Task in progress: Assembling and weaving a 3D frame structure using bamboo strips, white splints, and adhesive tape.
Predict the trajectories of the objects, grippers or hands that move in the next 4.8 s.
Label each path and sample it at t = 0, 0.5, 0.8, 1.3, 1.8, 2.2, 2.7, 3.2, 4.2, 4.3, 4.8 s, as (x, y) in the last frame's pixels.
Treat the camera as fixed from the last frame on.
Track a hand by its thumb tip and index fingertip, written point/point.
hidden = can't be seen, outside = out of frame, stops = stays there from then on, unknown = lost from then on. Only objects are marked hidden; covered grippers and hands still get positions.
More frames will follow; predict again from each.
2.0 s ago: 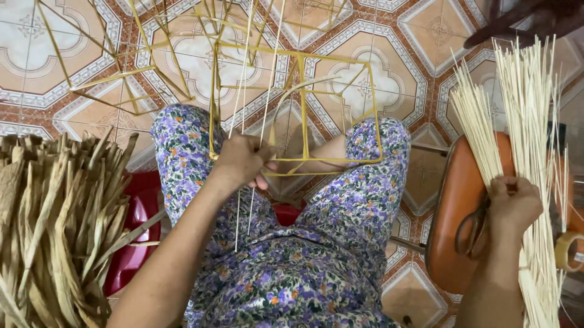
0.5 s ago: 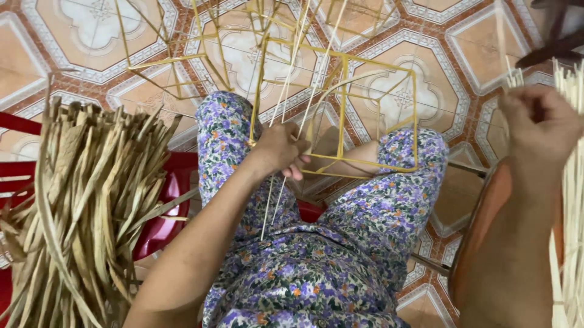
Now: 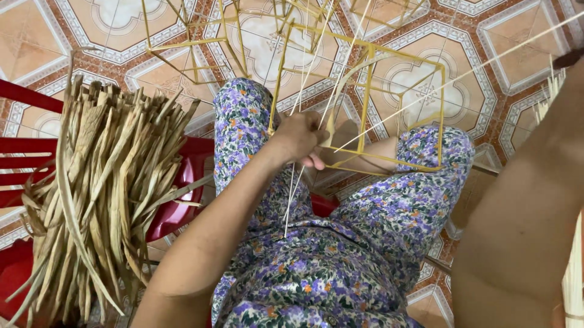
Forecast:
flat dried wrapping strip: (345, 80) (346, 79) (347, 77) (343, 79) (358, 77) (349, 83) (387, 190) (341, 153) (409, 188) (407, 171) (414, 143)
thin white splint: (491, 59) (440, 71) (360, 100) (341, 118) (335, 125) (335, 121) (337, 110) (344, 109) (352, 105) (338, 106) (344, 108)
left hand: (326, 133)/(323, 135) (328, 130)/(326, 130) (329, 128)/(327, 127) (330, 124)/(327, 125) (320, 130)/(329, 130) (323, 132)/(333, 137) (343, 149)/(338, 134) (338, 138)/(326, 146) (341, 134)/(341, 128) (338, 130)/(345, 127) (345, 141)/(339, 151)

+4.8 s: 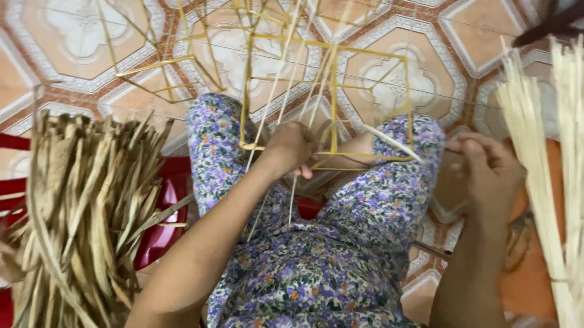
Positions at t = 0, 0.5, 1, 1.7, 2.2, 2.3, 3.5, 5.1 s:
flat dried wrapping strip: (383, 138) (368, 124) (367, 123) (363, 124) (362, 123) (360, 122) (356, 123) (337, 106)
left hand: (318, 145)/(314, 155) (316, 143)/(313, 150) (315, 143)/(313, 150) (312, 143)/(311, 149) (313, 143)/(311, 150) (312, 143)/(310, 149) (312, 145)/(310, 148) (311, 134)/(312, 134)
right hand: (469, 143)/(463, 136) (551, 200)/(558, 199) (555, 192)/(559, 188) (551, 181)/(550, 182) (541, 169)/(544, 164) (541, 165)/(543, 160) (530, 154)/(532, 155) outside

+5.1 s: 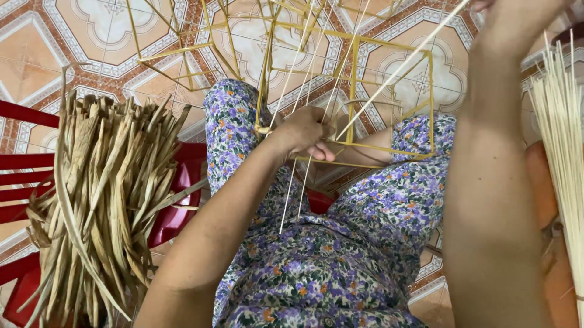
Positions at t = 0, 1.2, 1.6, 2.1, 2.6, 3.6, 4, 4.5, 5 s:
flat dried wrapping strip: (360, 102) (349, 101) (349, 73) (348, 83) (333, 150) (338, 148) (345, 152) (403, 177) (373, 134)
thin white splint: (401, 69) (339, 117) (336, 115) (334, 116) (333, 114) (341, 106) (340, 109) (351, 114) (400, 123)
left hand: (332, 130)/(332, 130) (326, 127)/(327, 128) (328, 126)/(327, 138) (326, 129)/(331, 140) (327, 131)/(330, 136) (333, 134)/(331, 143) (331, 129)/(334, 128) (335, 147)/(335, 129) (335, 145)/(344, 131)
right hand: outside (377, 87)/(373, 86) (330, 165)/(326, 147) (330, 161)/(332, 141) (335, 158)/(330, 160) (344, 166)/(345, 149) (351, 160)/(347, 159) (387, 146)/(368, 145) (367, 119)/(352, 119)

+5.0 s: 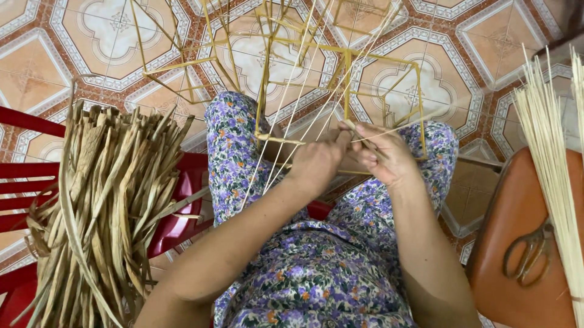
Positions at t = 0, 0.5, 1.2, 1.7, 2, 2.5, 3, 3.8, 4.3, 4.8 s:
flat dried wrapping strip: (367, 141) (364, 158) (345, 163) (385, 178) (382, 115) (351, 157) (392, 127) (367, 165) (385, 130) (373, 120)
thin white splint: (328, 118) (330, 116) (336, 106) (327, 98) (326, 105) (326, 105) (325, 108) (329, 98) (324, 108) (319, 109)
thin white splint: (392, 130) (404, 127) (367, 121) (354, 108) (357, 110) (357, 110) (356, 108) (341, 105) (349, 107) (348, 107)
left hand: (331, 153)/(339, 139) (332, 151)/(334, 138) (344, 148)/(335, 156) (341, 146)/(335, 133) (348, 149)/(348, 144) (343, 164)/(348, 148) (351, 149)/(349, 146) (335, 141)/(343, 128) (357, 151)/(352, 147) (354, 151)/(348, 148)
right hand: (360, 128)/(346, 127) (381, 163)/(372, 157) (348, 175)/(343, 171) (380, 151)/(360, 146) (390, 163)/(370, 159) (352, 163)/(351, 158) (390, 153)/(368, 150) (376, 173)/(365, 176) (465, 146)/(453, 137) (573, 200)/(577, 199)

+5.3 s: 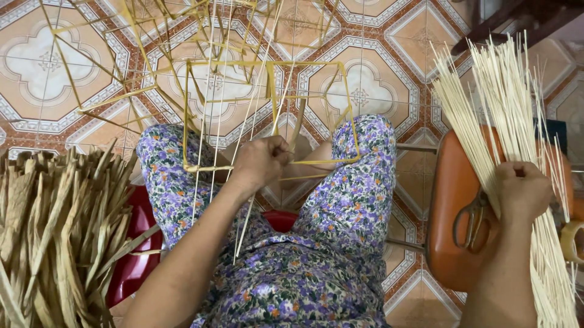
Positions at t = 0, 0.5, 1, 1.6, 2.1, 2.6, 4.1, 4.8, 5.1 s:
flat dried wrapping strip: (298, 123) (292, 141) (298, 129) (284, 124) (286, 122) (291, 122) (306, 149) (309, 171) (309, 148)
thin white splint: (278, 117) (273, 120) (273, 117) (269, 117) (268, 116) (267, 120) (271, 119) stops
thin white splint: hidden hidden hidden (368, 95) (294, 117) (290, 119) (294, 109) (277, 116) (293, 108)
left hand: (291, 158)/(286, 155) (287, 165)/(282, 159) (285, 163)/(280, 158) (280, 153)/(279, 152) (280, 150)/(279, 150) (277, 153)/(273, 147) (293, 162)/(285, 159) (291, 171)/(287, 159) (300, 161)/(293, 157)
right hand: (505, 169)/(510, 169) (512, 155)/(515, 152) (511, 132)/(506, 130) (418, 18)/(415, 25) (309, 45)/(309, 47) (342, 95)/(334, 96) (327, 176)/(316, 181) (319, 176)/(314, 178) (332, 171)/(316, 173)

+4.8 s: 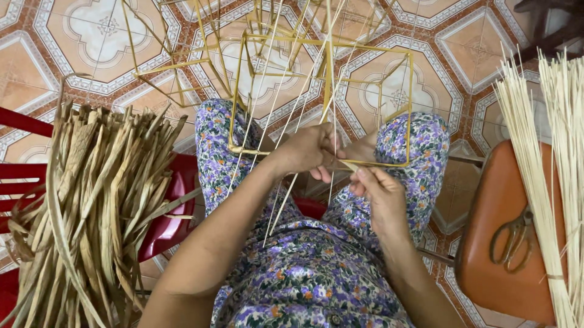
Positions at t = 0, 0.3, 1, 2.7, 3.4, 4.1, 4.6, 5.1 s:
flat dried wrapping strip: (351, 166) (360, 141) (359, 168) (358, 131) (358, 126) (361, 147) (365, 160) (372, 138)
thin white splint: (333, 105) (350, 99) (352, 106) (355, 108) (354, 117) (350, 118) (355, 117) (358, 114)
thin white splint: hidden hidden hidden hidden (370, 121) (362, 123) (354, 122) (353, 122)
left hand: (338, 163)/(335, 150) (349, 154)/(341, 149) (346, 158)/(347, 151) (351, 148)/(349, 146) (353, 144)/(350, 142) (347, 143)/(353, 141) (352, 141)/(355, 143) (360, 149)/(349, 143)
right hand: (362, 172)/(355, 173) (378, 169)/(359, 169) (364, 176)/(356, 179) outside (387, 82)/(387, 83) (361, 168)/(362, 151) (372, 164)/(365, 164) (391, 155)/(376, 157)

